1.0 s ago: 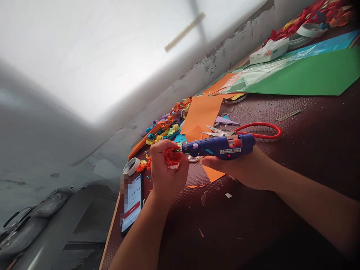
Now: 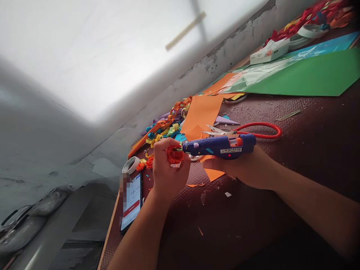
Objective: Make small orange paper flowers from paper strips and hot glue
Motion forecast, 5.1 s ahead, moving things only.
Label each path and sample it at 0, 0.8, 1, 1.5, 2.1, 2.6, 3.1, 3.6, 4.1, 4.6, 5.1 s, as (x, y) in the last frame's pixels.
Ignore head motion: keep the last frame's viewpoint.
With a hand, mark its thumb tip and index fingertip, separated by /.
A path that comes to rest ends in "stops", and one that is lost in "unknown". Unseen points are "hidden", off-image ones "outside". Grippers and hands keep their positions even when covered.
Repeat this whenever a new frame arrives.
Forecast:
blue hot glue gun: (222, 146) (219, 145) (220, 145) (217, 147) (219, 145) (219, 146) (223, 145) (232, 145) (255, 122) (317, 58) (330, 71)
orange paper flower: (174, 155) (173, 155) (173, 156) (170, 155) (173, 155) (172, 154) (171, 155) (170, 150) (174, 148) (170, 146) (171, 146)
left hand: (183, 154)/(179, 145) (181, 155)/(177, 146) (182, 155)/(177, 145) (182, 156)/(173, 146) (182, 156)/(176, 145) (182, 157)/(175, 145) (179, 156)/(174, 144) (177, 154)/(173, 142) (185, 147)/(175, 139) (180, 141)/(171, 138) (179, 142)/(170, 137)
right hand: (200, 164)/(212, 161) (199, 162)/(216, 162) (199, 161)/(216, 163) (199, 163)/(204, 162) (199, 161)/(206, 159) (200, 161)/(207, 164) (201, 162)/(217, 163) (204, 162)/(217, 160) (228, 142)/(234, 148) (289, 74)/(298, 74) (329, 77)/(327, 75)

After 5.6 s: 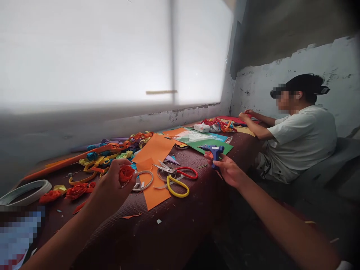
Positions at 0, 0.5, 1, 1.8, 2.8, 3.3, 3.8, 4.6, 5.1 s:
blue hot glue gun: (214, 151) (205, 152) (199, 158) hidden (205, 157) stops
orange paper flower: (126, 174) (126, 175) (132, 179) hidden (130, 184) (130, 183) (130, 183) (133, 184) (133, 188)
left hand: (137, 174)/(129, 167) (135, 175)/(130, 167) (135, 183)/(135, 175) (142, 201)/(146, 197) (145, 186)/(139, 182) (148, 185)/(141, 183) (145, 183)/(140, 182) (146, 184)/(143, 183) (144, 189)/(139, 192)
right hand: (212, 162)/(212, 154) (205, 151)/(206, 155) (187, 146)/(195, 147) (97, 190)/(91, 192) (138, 184)/(130, 180) (136, 182)/(138, 180) (137, 183)/(135, 182) (141, 178)/(141, 179) (142, 180)/(141, 184)

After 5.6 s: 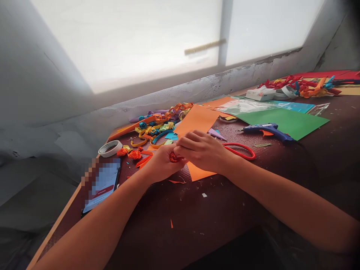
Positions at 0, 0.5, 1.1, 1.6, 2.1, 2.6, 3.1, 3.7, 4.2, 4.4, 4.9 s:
orange paper flower: (175, 157) (173, 143) (175, 151) (174, 153) (173, 150) (172, 145) (175, 146) (176, 150) (175, 148) (175, 153) (172, 149)
left hand: (186, 160)/(180, 163) (180, 148)/(179, 136) (177, 151)/(180, 149) (182, 154)/(177, 158) (183, 151)/(180, 149) (181, 145)/(179, 138) (179, 149)/(180, 142) (178, 152)/(181, 145) (181, 153)/(181, 148) (182, 156)/(177, 155) (182, 149)/(179, 145)
right hand: (182, 149)/(180, 154) (182, 143)/(182, 142) (181, 149)/(177, 150) (179, 150)/(182, 156) (186, 143)/(184, 144) (180, 146)/(180, 140) (178, 148)/(177, 146) (178, 148)/(179, 149) (177, 147)/(179, 150) (177, 149)/(178, 153) (184, 142)/(183, 140)

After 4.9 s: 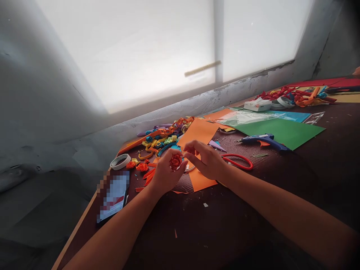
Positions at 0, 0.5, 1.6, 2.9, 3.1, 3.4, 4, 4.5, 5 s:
orange paper flower: (175, 161) (176, 157) (181, 162) (177, 156) (176, 156) (178, 158) (176, 158) (178, 154) (177, 154)
left hand: (185, 161)/(182, 157) (182, 159)/(178, 152) (182, 166)/(183, 165) (186, 158)/(182, 147) (184, 158)/(178, 139) (184, 164)/(183, 141) (184, 164)/(182, 147) (187, 159)/(181, 150) (179, 159)/(181, 142)
right hand: (185, 155)/(185, 153) (182, 160)/(182, 156) (180, 160)/(181, 162) (186, 153)/(182, 148) (184, 157)/(179, 153) (184, 161)/(177, 160) (181, 162)/(176, 161) (187, 147)/(191, 144) (190, 141)/(193, 138)

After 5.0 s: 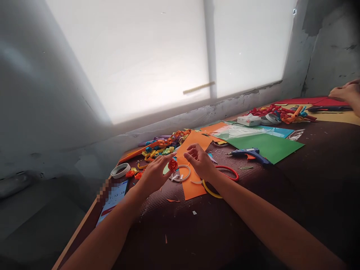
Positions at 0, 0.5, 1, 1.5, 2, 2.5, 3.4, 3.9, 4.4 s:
orange paper flower: (173, 165) (132, 169) (131, 174) stops
left hand: (174, 170)/(177, 155) (138, 161)/(137, 157) (140, 160)/(138, 157) (123, 159)/(123, 154) (146, 169)/(151, 166) (147, 171)/(147, 171) (151, 184)/(145, 189) (150, 187)/(145, 186) (145, 187)/(142, 186)
right hand: (184, 154)/(187, 152) (184, 156)/(187, 154) (182, 158)/(185, 157) (182, 161)/(185, 161) (183, 166)/(184, 169) (182, 165)/(185, 169) (184, 160)/(186, 163) (183, 163)/(186, 166) (183, 165)/(185, 169)

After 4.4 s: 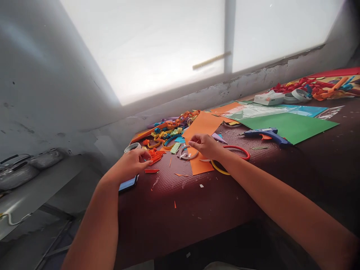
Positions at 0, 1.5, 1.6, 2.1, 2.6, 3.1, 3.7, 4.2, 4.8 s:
orange paper sheet: (200, 162) (200, 162) (200, 162) (200, 162) (200, 162) (200, 162) (200, 162) (194, 147) (196, 109)
thin white tape ring: (190, 152) (190, 152) (190, 152) (190, 152) (190, 152) (190, 152) (190, 152) (180, 137) (188, 143)
left hand: (153, 160)/(150, 160) (147, 156)/(153, 153) (144, 156)/(150, 150) (142, 148)/(145, 148) (158, 157)/(155, 156) (156, 159)/(152, 160) (162, 156)/(162, 154) (172, 142)/(175, 145) (181, 150)/(183, 153)
right hand: (189, 142)/(191, 146) (188, 144)/(191, 147) (187, 143)/(191, 147) (187, 144)/(191, 149) (187, 144)/(190, 148) (187, 144)/(190, 148) (204, 170)/(201, 165) (208, 161)/(206, 163) (209, 109)/(208, 110)

